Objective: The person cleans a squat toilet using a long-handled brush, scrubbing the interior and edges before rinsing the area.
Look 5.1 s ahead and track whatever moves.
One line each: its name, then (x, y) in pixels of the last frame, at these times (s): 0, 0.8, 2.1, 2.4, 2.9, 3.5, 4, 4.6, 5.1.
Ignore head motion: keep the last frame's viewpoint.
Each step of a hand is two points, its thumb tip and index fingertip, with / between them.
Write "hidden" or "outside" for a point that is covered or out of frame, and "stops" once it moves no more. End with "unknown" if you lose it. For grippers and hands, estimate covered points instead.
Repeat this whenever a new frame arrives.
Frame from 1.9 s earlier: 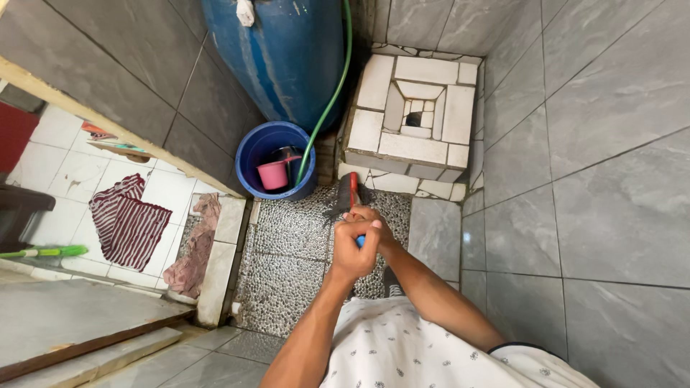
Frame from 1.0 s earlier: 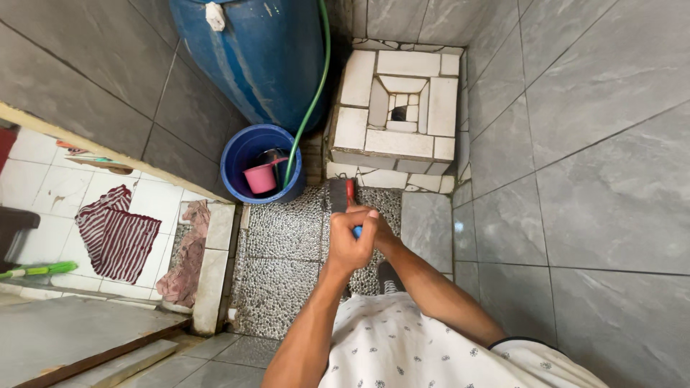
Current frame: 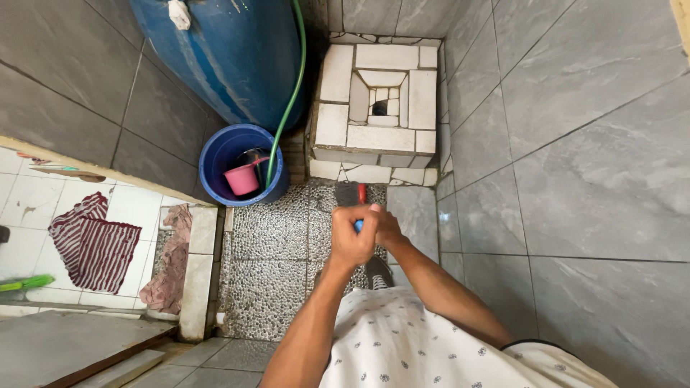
mop with red clamp and gray strings: (358, 197) (301, 222) (379, 211) (363, 212) (351, 198) (323, 200) (371, 215) (340, 204) (383, 218)
left hand: (376, 205)/(371, 224) (347, 205)/(349, 222) (323, 191)/(329, 219) (315, 197)/(322, 224) (324, 185)/(330, 213) (335, 197)/(335, 216) (296, 192)/(304, 222) (335, 201)/(337, 227) (333, 205)/(341, 233)
right hand: (353, 222)/(357, 216) (315, 226)/(311, 226) (347, 218)/(346, 221) (329, 224)/(333, 227) (332, 213)/(338, 220) (314, 219)/(315, 221) (336, 225)/(341, 231) (323, 226)/(328, 226) (342, 232)/(345, 235)

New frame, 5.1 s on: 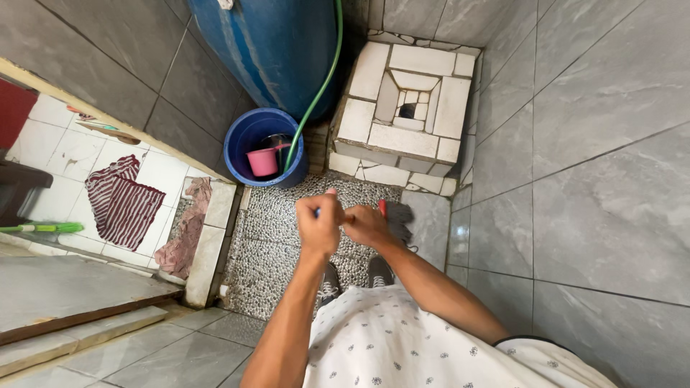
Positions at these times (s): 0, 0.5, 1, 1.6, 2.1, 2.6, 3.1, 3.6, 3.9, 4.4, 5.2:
mop with red clamp and gray strings: (385, 214) (362, 202) (369, 219) (325, 229) (304, 233) (309, 242) (279, 235) (301, 235) (215, 231) (295, 239) (318, 224)
left hand: (333, 192)/(337, 220) (338, 190)/(343, 218) (338, 200)/(341, 226) (286, 196)/(299, 226) (303, 220)/(304, 243) (267, 217)/(279, 246) (274, 222)/(279, 248) (225, 219)/(237, 247) (228, 227)/(233, 245) (231, 215)/(235, 244) (319, 214)/(316, 234)
right hand: (345, 223)/(348, 227) (345, 218)/(349, 223) (334, 229)/(340, 226) (325, 231)/(329, 234) (298, 241)/(303, 233) (312, 242)/(314, 244) (281, 248)/(290, 236) (272, 240)/(279, 242) (244, 230)/(233, 233) (283, 244)/(286, 246) (318, 235)/(328, 224)

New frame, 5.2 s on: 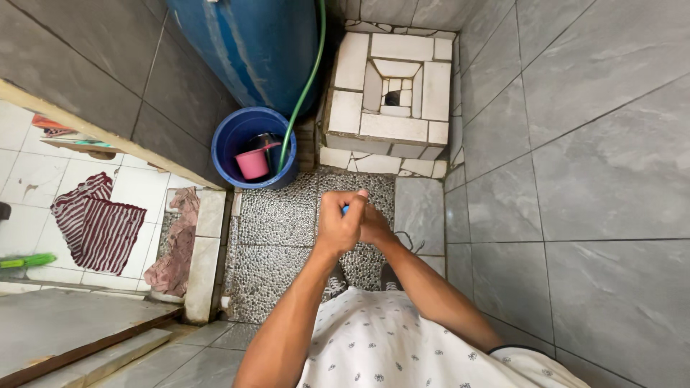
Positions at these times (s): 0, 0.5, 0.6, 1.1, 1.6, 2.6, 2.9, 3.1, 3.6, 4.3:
mop with red clamp and gray strings: (347, 210) (426, 220) (420, 208) (434, 198) (436, 207) (392, 201) (423, 222) (434, 207) (459, 224) (492, 211)
left hand: (363, 194)/(360, 216) (372, 184)/(376, 213) (379, 184)/(384, 209) (432, 181)/(429, 208) (473, 190)/(462, 206) (432, 187)/(430, 210) (422, 176)/(421, 208) (472, 203)/(465, 215) (487, 168)/(474, 203) (526, 183)/(507, 212)
right hand: (341, 224)/(347, 212) (381, 218)/(380, 221) (371, 216)/(373, 219) (399, 208)/(400, 207) (406, 204)/(396, 200) (383, 218)/(385, 214) (405, 223)/(406, 225) (414, 212)/(417, 209) (435, 221)/(438, 222) (461, 217)/(459, 224)

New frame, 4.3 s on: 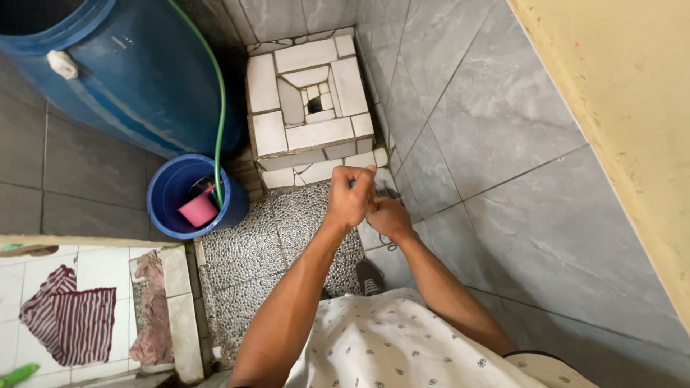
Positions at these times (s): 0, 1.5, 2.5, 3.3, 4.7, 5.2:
mop with red clamp and gray strings: (376, 196) (357, 226) (358, 249) (380, 247) outside outside
left hand: (371, 166)/(368, 198) (349, 242)/(336, 250) (351, 268)/(333, 284) (377, 285)/(360, 288) outside/(306, 370) outside
right hand: (365, 208)/(371, 214) (339, 226)/(350, 221) (334, 249)/(342, 247) (355, 252)/(362, 244) (317, 342)/(325, 341) (343, 347)/(348, 350)

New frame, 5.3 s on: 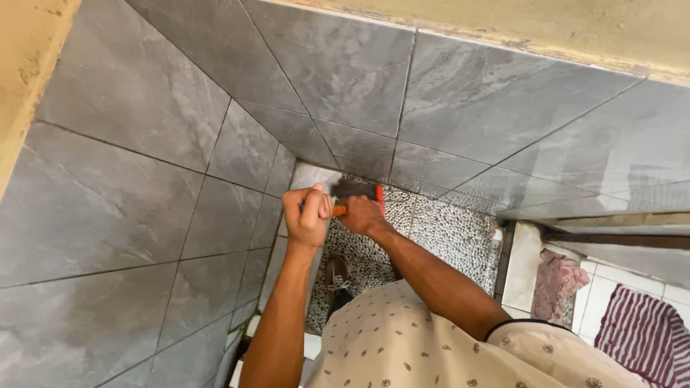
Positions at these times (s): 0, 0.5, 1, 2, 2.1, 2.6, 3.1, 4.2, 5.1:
mop with red clamp and gray strings: (354, 196) (310, 206) (318, 231) (313, 259) (316, 264) (271, 235) (304, 252) (277, 227) (254, 229)
left hand: (318, 187)/(317, 216) (266, 210)/(271, 232) (255, 208)/(248, 236) (241, 215)/(237, 246) (236, 218)/(233, 249) (257, 238)/(254, 258) (239, 221)/(239, 248) (267, 231)/(262, 248) (241, 232)/(240, 250)
right hand: (339, 216)/(338, 209) (293, 215)/(301, 219) (305, 228)/(309, 224) (302, 244)/(309, 244) (292, 242)/(301, 243) (276, 238)/(287, 233) (289, 237)/(296, 236) (278, 233)/(284, 228) (250, 229)/(252, 219)

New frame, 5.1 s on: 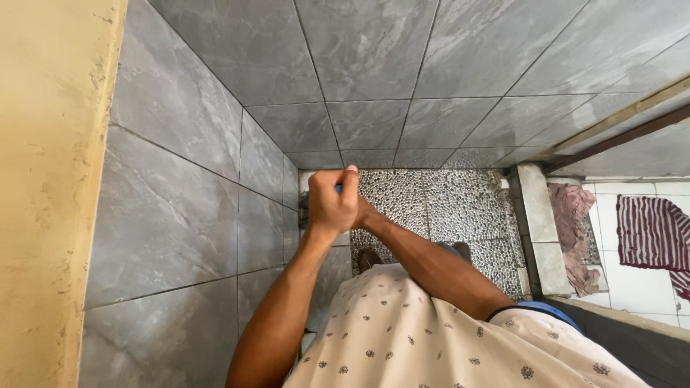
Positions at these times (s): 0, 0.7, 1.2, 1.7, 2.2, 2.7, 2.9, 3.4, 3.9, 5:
mop with red clamp and gray strings: (339, 189) (357, 188) (379, 197) (358, 180) (387, 183) (365, 187) (380, 196) (343, 187) (403, 194) (379, 190)
left hand: (352, 170)/(349, 194) (370, 167)/(365, 191) (331, 155)/(336, 186) (374, 159)/(368, 183) (355, 153)/(355, 181) (354, 154)/(354, 184) (337, 152)/(338, 183) (394, 166)/(385, 191) (370, 156)/(368, 185) (443, 176)/(429, 197)
right hand: (323, 202)/(318, 196) (341, 189)/(335, 186) (354, 200)/(363, 199) (347, 193)/(352, 191) (352, 199)/(362, 191) (354, 204)/(370, 202) (359, 199)/(366, 201) (361, 185)/(353, 185) (366, 198)/(374, 199) (390, 195)/(380, 191)

